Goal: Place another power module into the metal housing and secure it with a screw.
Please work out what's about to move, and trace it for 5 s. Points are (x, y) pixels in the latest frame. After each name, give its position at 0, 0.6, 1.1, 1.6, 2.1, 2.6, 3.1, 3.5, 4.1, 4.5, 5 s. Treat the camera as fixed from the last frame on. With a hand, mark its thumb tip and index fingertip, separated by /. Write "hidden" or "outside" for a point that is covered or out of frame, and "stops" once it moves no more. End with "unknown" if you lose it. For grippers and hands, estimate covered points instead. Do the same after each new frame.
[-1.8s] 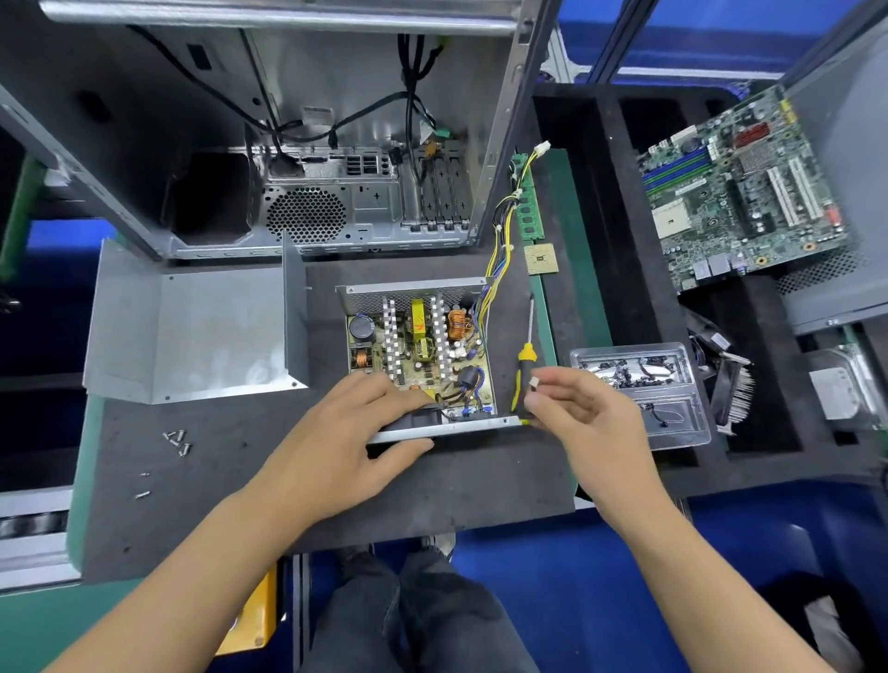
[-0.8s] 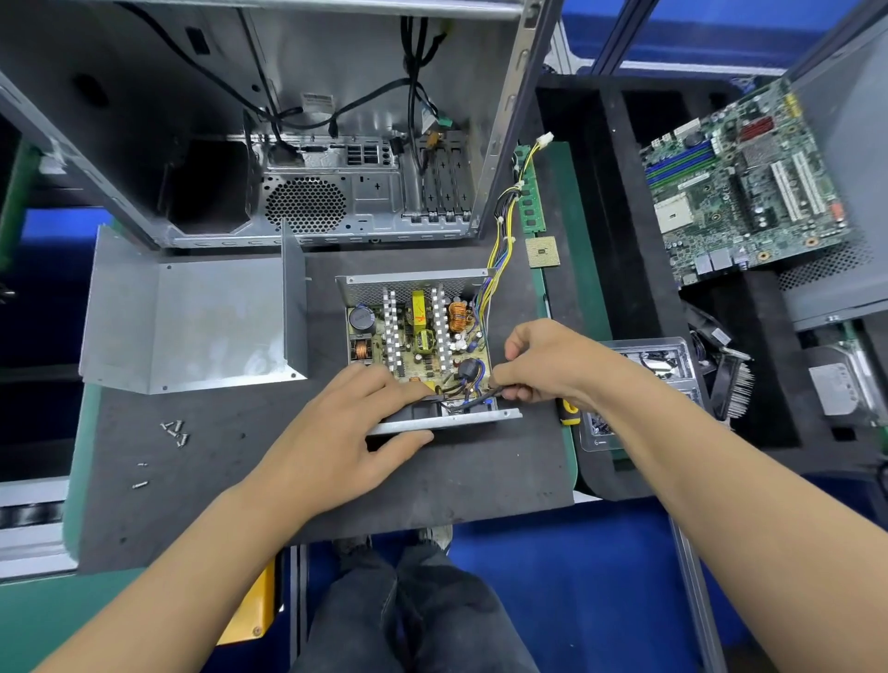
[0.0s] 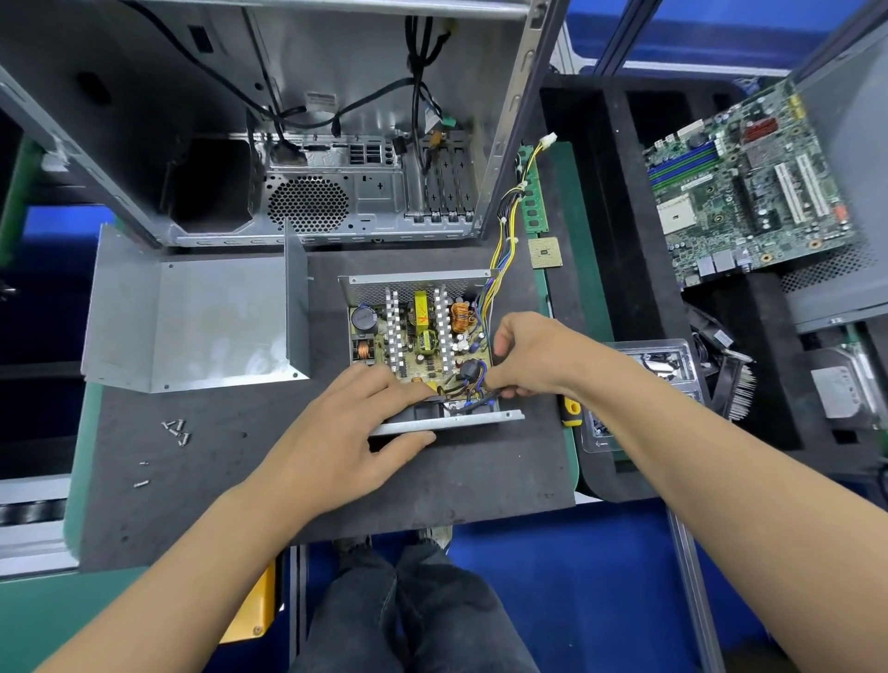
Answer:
open power supply unit in metal housing: (426, 350) (426, 350) (426, 350) (426, 350) (428, 351) (432, 349) (427, 345) (426, 329) stops
yellow and black screwdriver: (570, 405) (570, 405) (570, 405) (570, 405) (556, 354) (563, 361) (588, 296) (509, 278) (501, 280) (504, 281) (465, 250)
left hand: (429, 430)/(431, 390) (429, 431)/(431, 391) (429, 431)/(431, 391) (432, 434)/(430, 389) (414, 430)/(413, 384) (400, 318)/(411, 316) (401, 308)/(408, 287) (383, 310)/(374, 273) (384, 306)/(388, 281) (382, 315)/(386, 280) (381, 307)/(384, 277)
right hand: (493, 382)/(495, 358) (495, 384)/(511, 368) (489, 385)/(504, 362) (482, 370)/(503, 370) (557, 357)/(572, 357) (562, 364)/(572, 363) (534, 259)/(561, 299) (448, 296)/(492, 293) (452, 302)/(501, 299) (452, 305)/(505, 299) (401, 288)/(467, 273)

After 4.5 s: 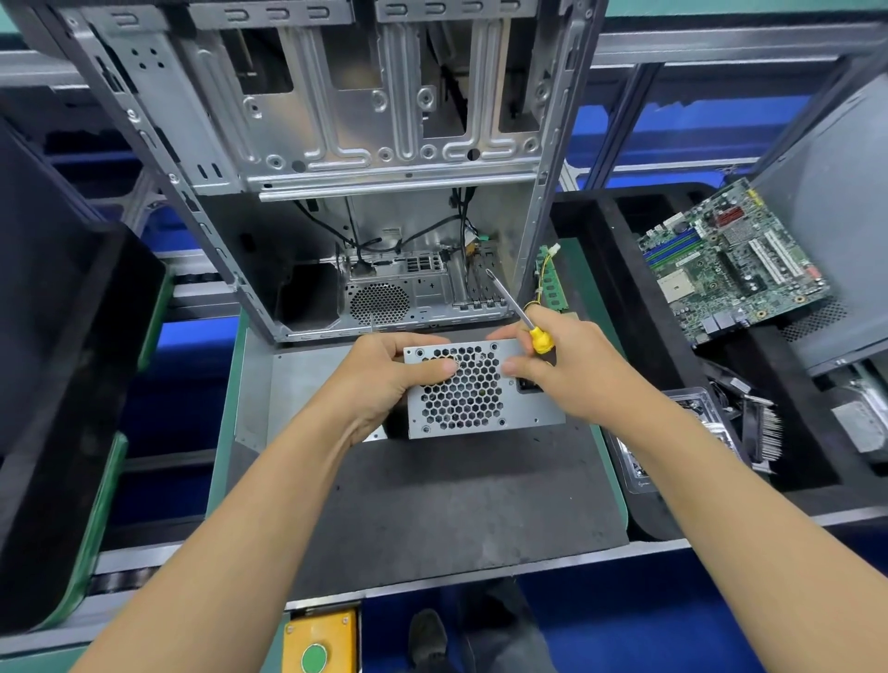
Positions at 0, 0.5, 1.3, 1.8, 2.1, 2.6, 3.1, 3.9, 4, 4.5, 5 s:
open power supply unit in metal housing: (481, 387) (481, 387) (483, 353) (482, 351) (484, 352) (485, 354) (482, 356) (481, 352) (480, 353) (479, 354) (480, 364)
yellow and black screwdriver: (541, 340) (514, 321) hidden hidden hidden (360, 510) (377, 480) (468, 445) (477, 440) (497, 474) (585, 389)
left hand: (456, 372)/(453, 350) (452, 369)/(450, 349) (447, 330)/(446, 329) (448, 327)/(447, 327) (447, 328)/(447, 328) (446, 329)/(447, 328) (447, 331)/(446, 329) (446, 327)/(448, 326) (447, 327)/(447, 327) (447, 330)/(446, 328) (451, 343)/(445, 331)
right hand: (504, 364)/(543, 355) (468, 353)/(514, 338) (280, 504)/(310, 462) (305, 487)/(294, 471) (318, 495)/(301, 479) (307, 512)/(296, 477) (329, 482)/(311, 481) (457, 462)/(457, 446) (469, 455)/(468, 438) (478, 483)/(487, 481) (536, 375)/(540, 374)

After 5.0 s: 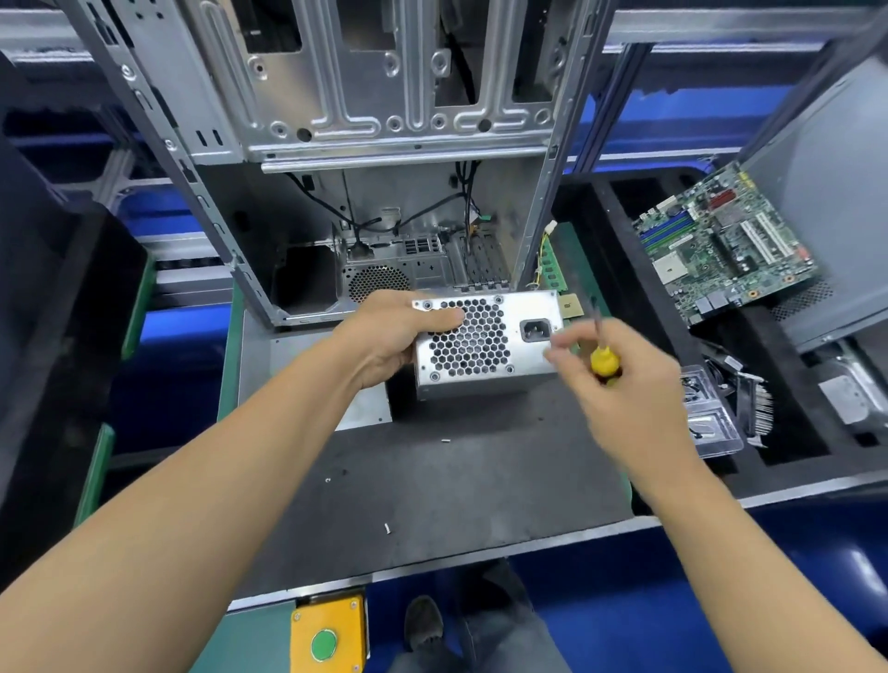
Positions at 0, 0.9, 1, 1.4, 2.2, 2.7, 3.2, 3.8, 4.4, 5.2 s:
yellow and black screwdriver: (604, 361) (509, 287) (514, 282) (534, 267) (595, 227) (566, 236) (531, 224) (528, 234) (529, 254) (554, 282)
small silver screw: (551, 344) hidden hidden hidden (498, 291) (498, 292) (497, 292) (498, 292) (500, 295) (501, 303)
right hand: (552, 349)/(556, 347) (505, 296)/(499, 272) (501, 293)/(507, 271) (499, 284)/(516, 274) (654, 192)/(625, 212) (606, 188)/(595, 209) (516, 194)/(543, 153) (523, 206)/(535, 203) (523, 219)/(577, 219) (556, 284)/(588, 268)

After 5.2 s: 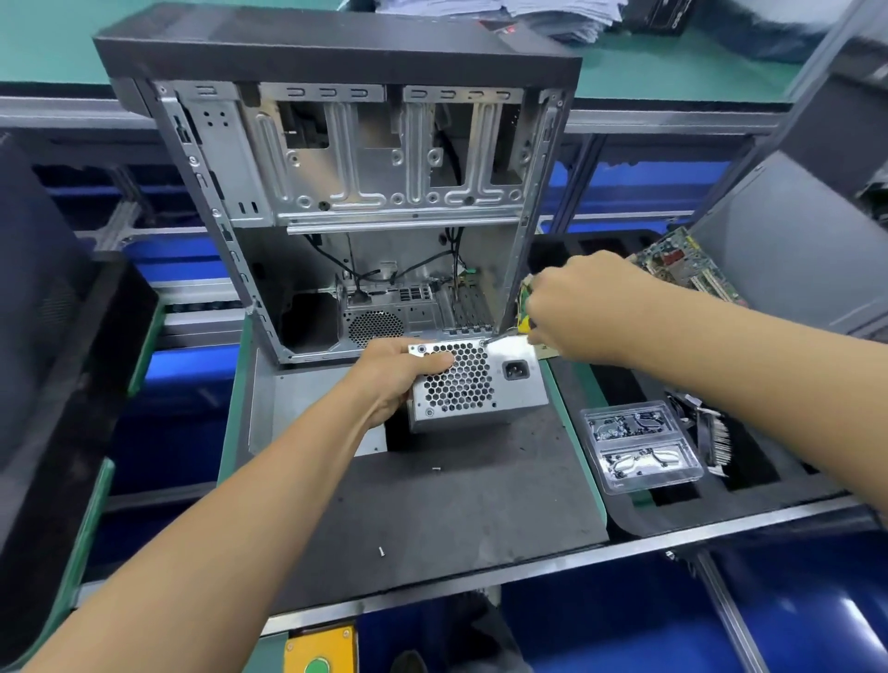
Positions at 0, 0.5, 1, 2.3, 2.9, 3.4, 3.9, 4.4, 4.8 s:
open power supply unit in metal housing: (476, 382) (474, 385) (478, 398) (476, 395) (484, 403) (488, 404) stops
yellow and black screwdriver: (526, 325) (524, 329) (526, 352) (558, 398) (587, 467) (584, 473) (586, 483) stops
left hand: (452, 362)/(445, 353) (450, 369)/(440, 357) (494, 372)/(470, 376) (499, 377)/(485, 386) (524, 421)/(502, 418) (524, 444)/(511, 425) (535, 433)/(518, 404) (534, 432)/(520, 407) (534, 433)/(519, 420)
right hand: (527, 326)/(552, 313) (527, 334)/(539, 323) (538, 337)/(546, 341) (557, 376)/(580, 414) (579, 466)/(592, 487) (595, 473)/(589, 495) (589, 467)/(571, 508) (607, 468)/(582, 504) (620, 470)/(585, 493)

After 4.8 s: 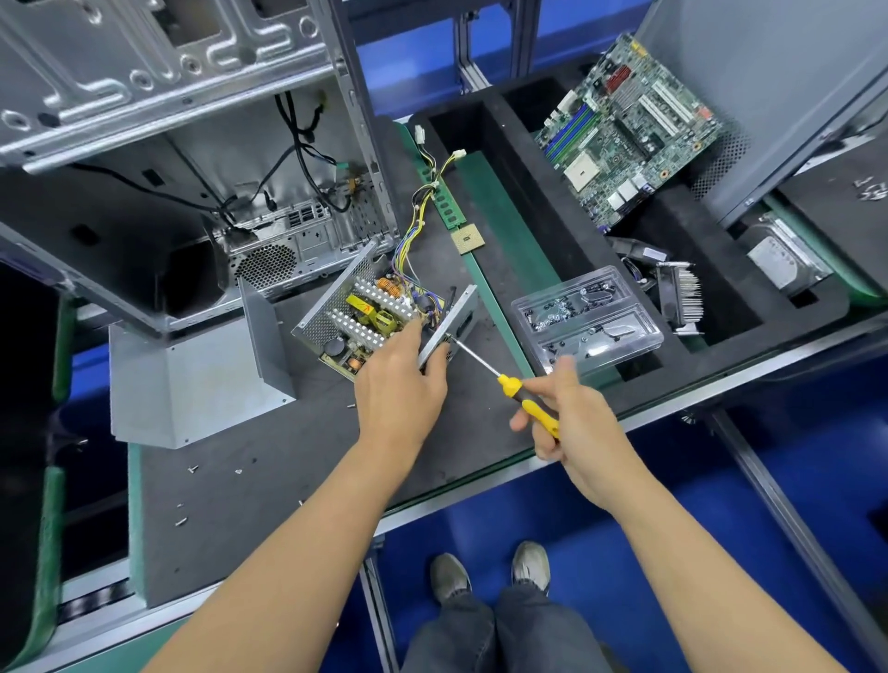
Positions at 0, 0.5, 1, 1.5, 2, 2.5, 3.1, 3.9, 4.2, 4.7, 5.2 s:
yellow and black screwdriver: (511, 386) (515, 378) (512, 379) (513, 375) (515, 364) (514, 368) (510, 376) (542, 374) (499, 371) (455, 407) (461, 392)
small silver screw: (351, 405) (351, 405) (351, 405) (351, 405) (351, 405) (351, 405) (351, 405) (351, 405) (351, 405) (393, 421) (402, 422)
left hand: (441, 341)/(424, 331) (441, 340)/(422, 324) (440, 341)/(422, 320) (441, 341)/(421, 318) (441, 342)/(421, 319) (441, 342)/(421, 318) (439, 342)/(421, 323) (428, 372)/(392, 319) (327, 426)/(327, 411) (382, 427)/(383, 424) (387, 424)/(390, 419)
right hand: (543, 361)/(505, 396) (529, 392)/(532, 382) (529, 378)/(520, 404) (535, 357)/(518, 392) (518, 358)/(521, 380) (511, 384)/(529, 385) (513, 351)/(507, 397) (524, 373)/(535, 399) (473, 372)/(499, 405) (406, 437)/(422, 433) (410, 416)/(425, 415)

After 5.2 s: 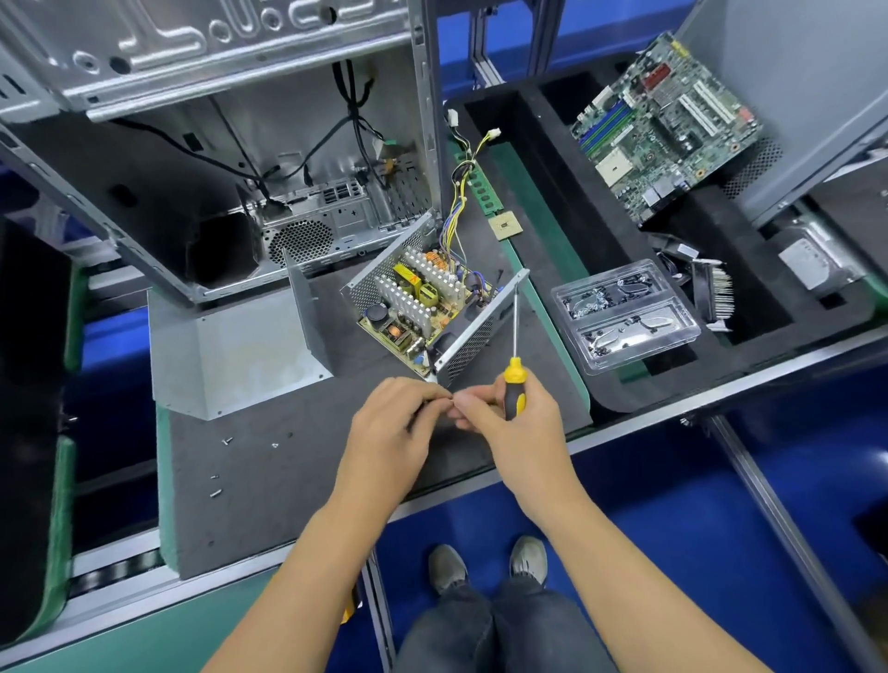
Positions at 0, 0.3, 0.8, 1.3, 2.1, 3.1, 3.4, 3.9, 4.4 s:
yellow and black screwdriver: (515, 372) (518, 357) (519, 362) (509, 358) (517, 353) (515, 348) (512, 386) (517, 418) (522, 407)
small silver screw: (452, 400) (448, 373) (450, 367) hidden hidden hidden hidden (454, 366) (455, 366)
left hand: (435, 402)/(439, 397) (429, 372)/(431, 359) (441, 373)/(447, 356) stops
right hand: (462, 394)/(476, 394) (461, 366)/(478, 360) (458, 365)/(473, 359) (454, 362)/(467, 364) (456, 361)/(483, 368) (460, 356)/(488, 366) (519, 384)/(496, 386) (511, 405)/(494, 411) (522, 420)/(522, 397)

